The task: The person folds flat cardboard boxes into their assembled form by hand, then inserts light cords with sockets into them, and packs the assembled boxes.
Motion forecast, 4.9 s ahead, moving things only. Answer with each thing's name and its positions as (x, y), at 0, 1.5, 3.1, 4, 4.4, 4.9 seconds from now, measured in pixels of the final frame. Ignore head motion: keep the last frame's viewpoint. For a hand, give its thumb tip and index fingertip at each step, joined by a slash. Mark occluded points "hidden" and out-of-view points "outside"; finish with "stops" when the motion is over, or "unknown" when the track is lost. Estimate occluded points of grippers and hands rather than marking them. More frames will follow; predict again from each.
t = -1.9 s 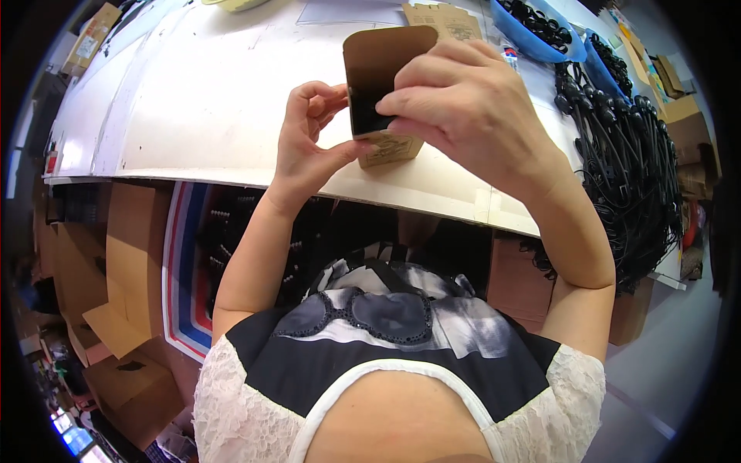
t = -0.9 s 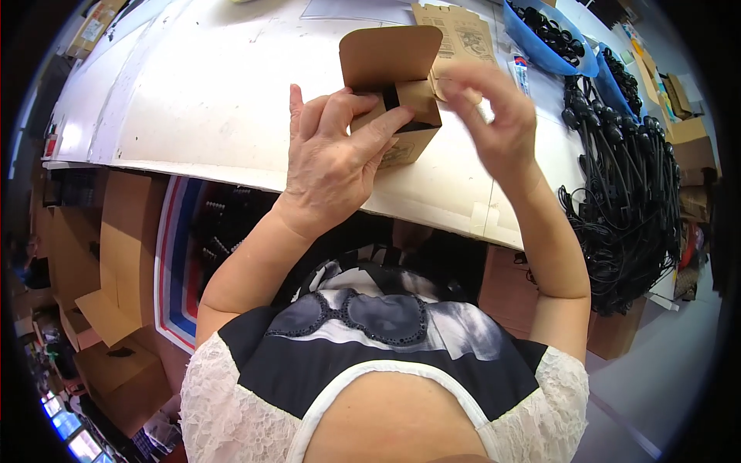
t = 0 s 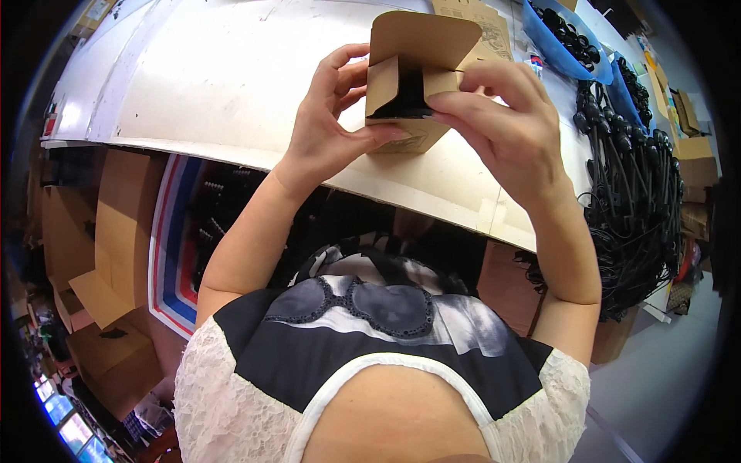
small brown cardboard box: (410, 104) (413, 105) (346, 53) (240, 25) (220, 35) (220, 35)
small brown cardboard box: (484, 29) (484, 29) (484, 29) (488, 34) (496, 19) (455, 103)
left hand: (404, 135)/(370, 49) (397, 116)/(368, 64) (328, 57)/(319, 47) (239, 21)/outside (152, 27)/(151, 16) (413, 121)/(423, 96)
right hand: (456, 108)/(456, 99) (454, 94)/(434, 81) (359, 103)/(383, 40) (459, 53)/(459, 33) (522, 48)/(514, 20) (522, 138)/(552, 103)

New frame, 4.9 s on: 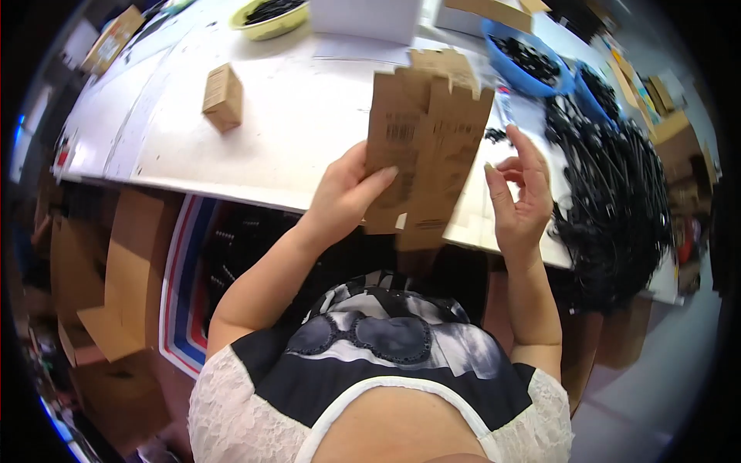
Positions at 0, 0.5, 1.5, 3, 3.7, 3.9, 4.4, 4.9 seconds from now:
small brown cardboard box: (424, 150) (389, 278) (427, 244) (390, 190) (404, 233) (407, 233) (405, 227) (403, 223)
left hand: (392, 171)/(400, 147) (317, 303)/(397, 258) (375, 262)/(408, 183) (371, 233)/(367, 181) (389, 262)/(393, 221) (391, 257)/(395, 216) (387, 249)/(397, 224) (388, 246)/(394, 224)
right hand: (491, 169)/(513, 131) (381, 257)/(384, 236) (419, 262)/(424, 251) (441, 201)/(445, 158) (439, 232)/(429, 216) (445, 228)/(430, 205) (437, 209)/(436, 194) (435, 213)/(433, 209)

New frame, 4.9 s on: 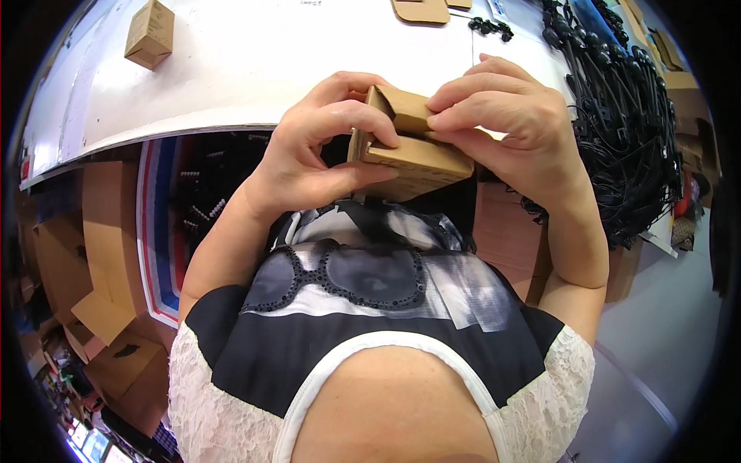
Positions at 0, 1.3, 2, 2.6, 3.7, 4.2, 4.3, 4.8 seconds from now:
small brown cardboard box: (410, 145) (401, 133) (465, 95) (406, 219) (415, 84) (426, 133) (426, 143) (397, 129)
left hand: (382, 173)/(391, 143) (344, 110)/(317, 47) (325, 84)/(330, 66) (394, 207)/(422, 166) (366, 113)/(309, 31) (342, 153)/(309, 57) (351, 174)/(339, 73) (335, 149)/(311, 62)
right hand: (449, 127)/(448, 122) (403, 81)/(373, 101) (466, 55)/(425, 45) (421, 81)/(402, 76) (451, 120)/(455, 106) (465, 192)/(465, 182) (467, 203)/(475, 195) (417, 171)/(395, 131)

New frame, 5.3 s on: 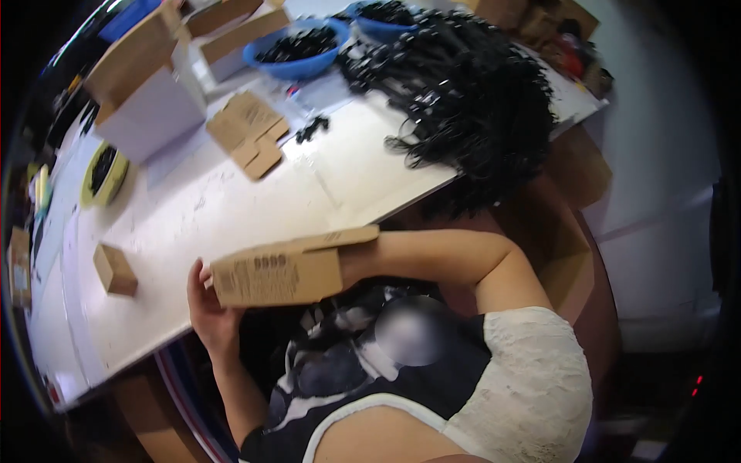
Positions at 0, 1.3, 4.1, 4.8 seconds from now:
small brown cardboard box: (281, 274) (217, 312) (148, 254) (148, 254)
black gooseneck light with cord: hidden hidden (239, 262) (302, 214)
left hand: (247, 295)/(198, 258) (277, 332)/(241, 303) (217, 253)/(237, 253) (214, 244)/(222, 247)
right hand: (289, 293)/(254, 270) (293, 262)/(274, 243) unknown

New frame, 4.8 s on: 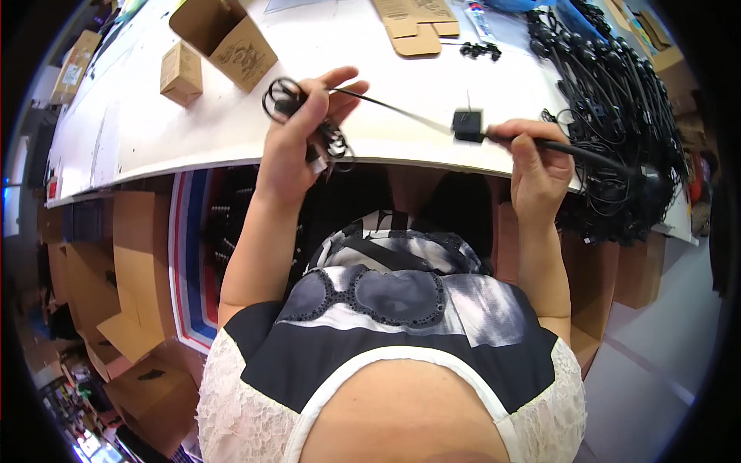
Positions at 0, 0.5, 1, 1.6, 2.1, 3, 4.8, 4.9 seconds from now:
small brown cardboard box: (232, 46) (232, 46) (232, 46) (232, 46) (232, 46) (282, 40) (352, 90) (352, 90)
black gooseneck light with cord: (468, 126) (408, 143) (407, 147) (398, 123) (386, 125) (437, 10) (345, 79) (345, 80)
left hand: (331, 89)/(337, 98) (397, 112)/(430, 117) (395, 185)/(425, 141) (405, 134)/(407, 138) (404, 120)/(416, 123) (305, 55)/(281, 27) (379, 118)/(361, 62) (379, 116)/(361, 61)
right hand: (512, 134)/(514, 127) (398, 152)/(404, 149) (431, 103)/(450, 85) (423, 117)/(421, 119) (400, 90)/(394, 77) outside (351, 62)/(348, 45) (354, 60)/(351, 45)

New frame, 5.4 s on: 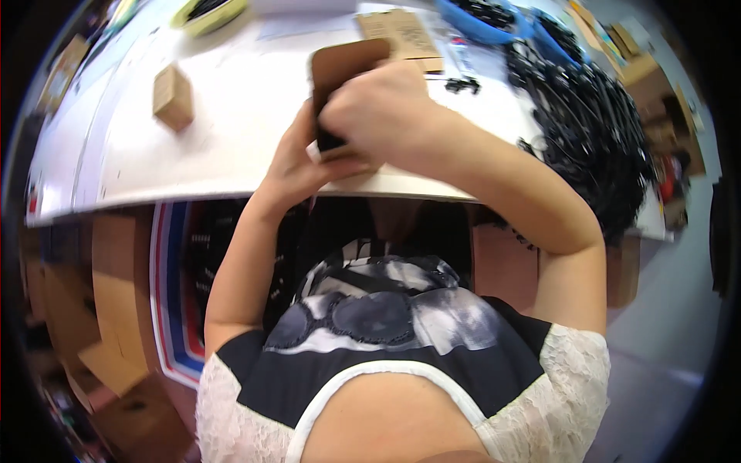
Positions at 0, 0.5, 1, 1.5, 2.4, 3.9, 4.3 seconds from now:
small brown cardboard box: (343, 122) (339, 121) (335, 127) (342, 125) (336, 123) (311, 114) (233, 61)
small black plastic clip: hidden (467, 81) (422, 84) hidden hidden hidden hidden
left hand: (362, 161)/(339, 97) (339, 163)/(319, 107) (322, 168)/(302, 103) (341, 156)/(303, 105) (336, 142)/(306, 86) (277, 110)/(278, 94) (182, 133)/(168, 125)
right hand: (356, 130)/(355, 127) (467, 86)/(479, 80) (434, 95)/(429, 85) (385, 117)/(386, 92) (382, 106)/(372, 101) (353, 137)/(349, 90) (228, 60)/(254, 33)

